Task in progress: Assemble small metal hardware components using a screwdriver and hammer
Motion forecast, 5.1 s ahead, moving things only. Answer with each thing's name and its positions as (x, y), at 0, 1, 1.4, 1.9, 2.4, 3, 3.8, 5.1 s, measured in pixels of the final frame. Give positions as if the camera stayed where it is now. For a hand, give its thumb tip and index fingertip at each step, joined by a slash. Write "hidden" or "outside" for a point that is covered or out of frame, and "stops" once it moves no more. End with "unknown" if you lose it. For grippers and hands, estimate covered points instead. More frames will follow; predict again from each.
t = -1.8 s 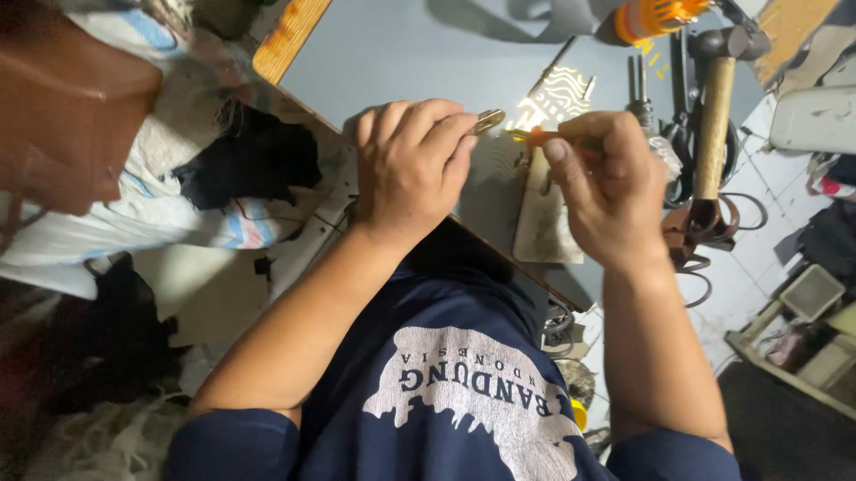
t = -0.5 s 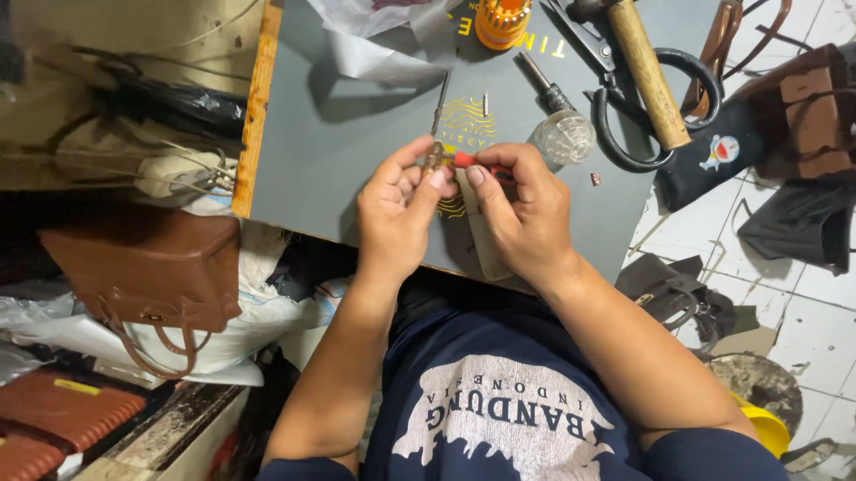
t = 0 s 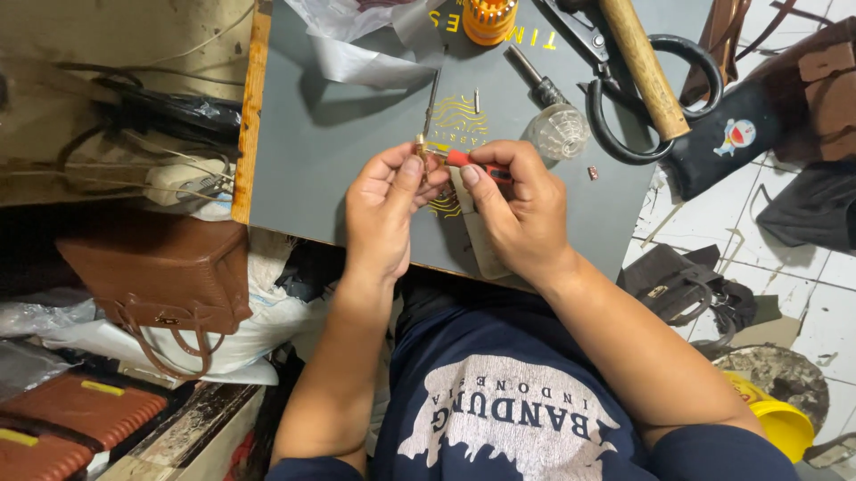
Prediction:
left hand: (414, 162)/(417, 140) (423, 161)/(425, 134) (423, 162)/(422, 134) (421, 164)/(418, 137) (422, 166)/(418, 139) (427, 169)/(421, 141) stops
right hand: (469, 165)/(476, 155) (491, 155)/(493, 145) (484, 158)/(490, 148) (475, 157)/(485, 150) (468, 170)/(479, 160) (471, 168)/(478, 164) (473, 168)/(479, 155) (469, 174)/(474, 166)

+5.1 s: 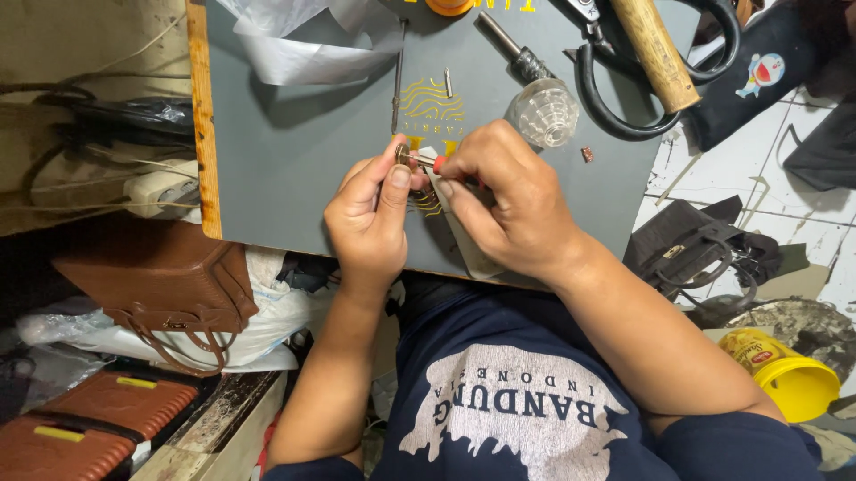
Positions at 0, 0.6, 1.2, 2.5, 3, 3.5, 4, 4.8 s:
red-handled screwdriver: (440, 164) (439, 162) (456, 175) (438, 171) (438, 171) (443, 171) (456, 172) (442, 171)
left hand: (401, 171)/(393, 141) (405, 171)/(397, 141) (402, 168)/(398, 140) (407, 165)/(402, 146) (407, 167)/(407, 148) stops
right hand: (438, 181)/(442, 171) (444, 174)/(440, 166) (448, 182)/(447, 163) (441, 187)/(442, 170) (441, 186)/(442, 178) (445, 183)/(445, 171) (452, 182)/(458, 166) (455, 188)/(451, 182)

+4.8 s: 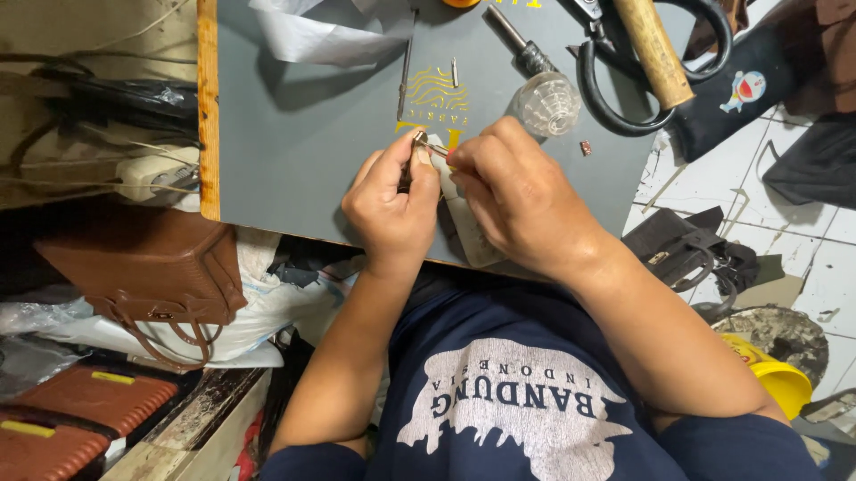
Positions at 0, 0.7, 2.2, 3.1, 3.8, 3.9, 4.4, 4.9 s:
red-handled screwdriver: (447, 154) (554, 159) outside (540, 2) (535, 14) (534, 13) (531, 21) (528, 25)
small brass clasp plate: (419, 140) (378, 118) (362, 124) stops
orange screwdriver bit holder: (460, 3) (460, 3) outside outside outside stops
left hand: (415, 153)/(417, 132) (380, 123)/(375, 112) (488, 15)/outside (483, 25)/outside (481, 22)/outside (482, 20)/outside (482, 28)/outside (480, 29)/outside
right hand: (459, 172)/(456, 165) (547, 172)/(558, 132) (540, 10)/outside (532, 16)/outside (529, 28)/outside (528, 29)/outside (526, 35)/(532, 1) (519, 44)/(530, 7)

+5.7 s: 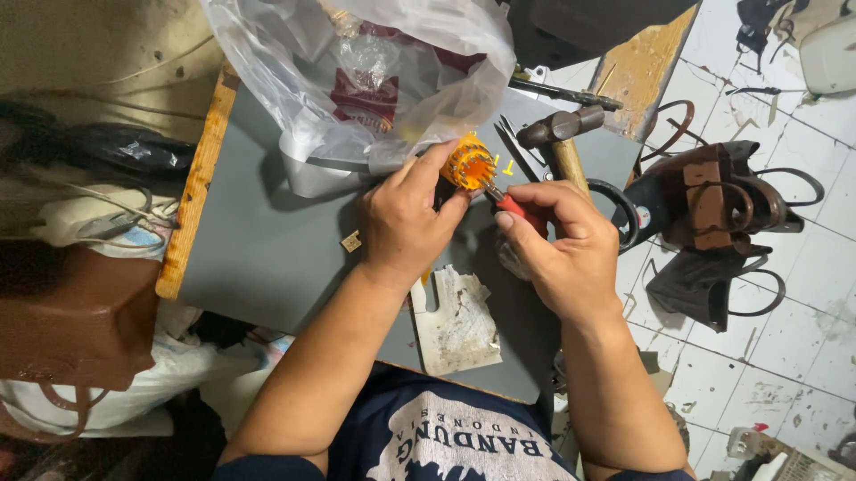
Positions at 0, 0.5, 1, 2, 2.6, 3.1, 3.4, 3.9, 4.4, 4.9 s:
red-handled screwdriver: (515, 208) (526, 203) (528, 194) (521, 194) (532, 196) (535, 195) (532, 192) (528, 196) (527, 195) (535, 193)
right hand: (499, 214)/(513, 191) (514, 207)/(523, 187) (522, 200)/(528, 180) (512, 204)/(520, 181) (521, 201)/(528, 180) (523, 198)/(530, 180) (526, 195)/(525, 176) (518, 200)/(521, 183) (518, 196)/(519, 178) (524, 198)/(528, 175)

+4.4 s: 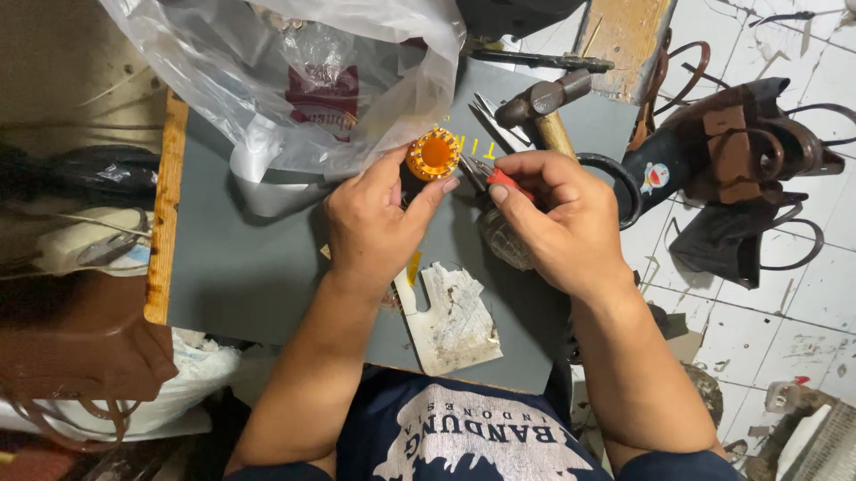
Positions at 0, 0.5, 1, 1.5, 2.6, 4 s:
red-handled screwdriver: (506, 183) (515, 180) (485, 184) hidden (542, 303) (510, 315)
orange screwdriver bit holder: (433, 154) (437, 156) (439, 157) (439, 159) (423, 174) (423, 174)
left hand: (450, 178)/(415, 139) (448, 181)/(419, 131) (445, 184)/(423, 136) (444, 185)/(425, 134) (478, 314)/(472, 278) (418, 239)/(419, 229)
right hand: (495, 186)/(495, 165) (504, 186)/(506, 161) (473, 173)/(471, 169) (468, 173)/(468, 180) (498, 295)/(500, 298) (500, 319)/(490, 301)

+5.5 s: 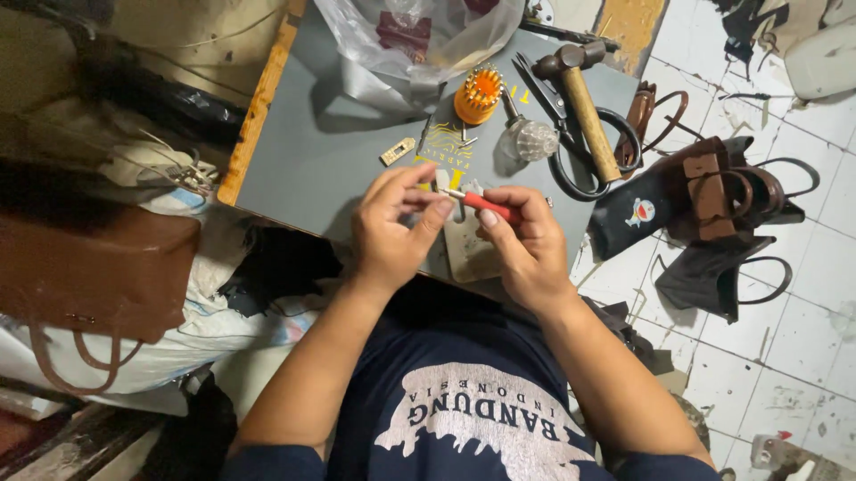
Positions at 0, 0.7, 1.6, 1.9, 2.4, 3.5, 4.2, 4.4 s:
red-handled screwdriver: (484, 204) (418, 144) (404, 138) (401, 143) hidden (395, 121) stops
left hand: (448, 199)/(429, 163) (398, 163)/(389, 147) (383, 155)/(385, 150) stops
right hand: (486, 215)/(487, 195) (422, 150)/(418, 138) (407, 137)/(404, 134) (408, 136)/(421, 129) (405, 139)/(420, 129) (394, 129)/(391, 111) (396, 136)/(396, 118) (401, 135)/(409, 128)

